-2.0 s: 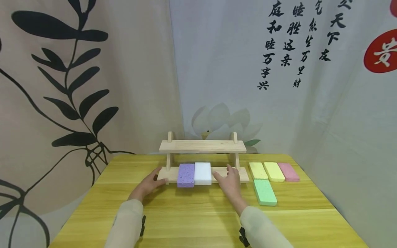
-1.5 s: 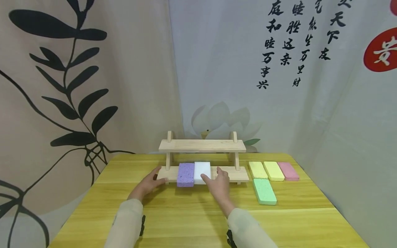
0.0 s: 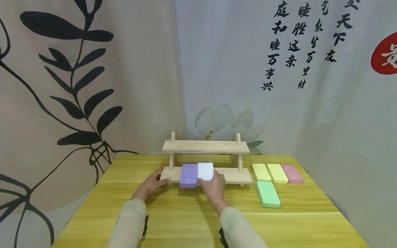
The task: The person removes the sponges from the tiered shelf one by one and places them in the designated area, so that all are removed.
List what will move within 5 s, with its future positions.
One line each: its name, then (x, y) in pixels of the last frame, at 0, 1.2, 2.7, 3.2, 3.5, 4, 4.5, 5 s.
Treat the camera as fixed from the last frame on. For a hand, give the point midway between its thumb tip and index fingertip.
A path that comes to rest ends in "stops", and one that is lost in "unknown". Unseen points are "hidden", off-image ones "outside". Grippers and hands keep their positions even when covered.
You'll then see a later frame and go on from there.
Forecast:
white sponge: (205, 172) (210, 171) (240, 172) (251, 173) (259, 173) (271, 174) (282, 178) (288, 186)
right hand: (200, 176) (205, 176) (239, 175) (249, 176) (257, 176) (269, 177) (280, 181) (285, 188)

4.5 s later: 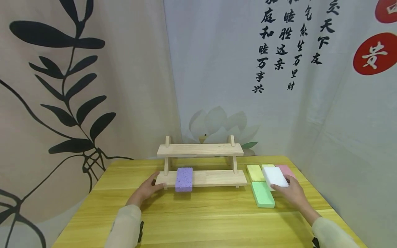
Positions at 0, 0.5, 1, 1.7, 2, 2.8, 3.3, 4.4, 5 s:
white sponge: (275, 178) (281, 185) (281, 190) stops
right hand: (274, 181) (279, 187) (281, 192) (282, 191) (279, 188) (266, 178) (251, 176) (213, 172) (193, 177)

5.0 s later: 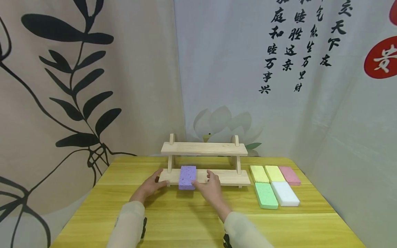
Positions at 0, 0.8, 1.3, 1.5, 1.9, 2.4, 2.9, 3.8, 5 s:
purple sponge: (187, 177) (188, 176) (189, 176) (192, 174) (207, 175) (236, 177) (267, 175) (296, 177) (306, 190)
right hand: (197, 176) (182, 180) (186, 180) (190, 178) (206, 179) (237, 180) (269, 178) (296, 180) (307, 192)

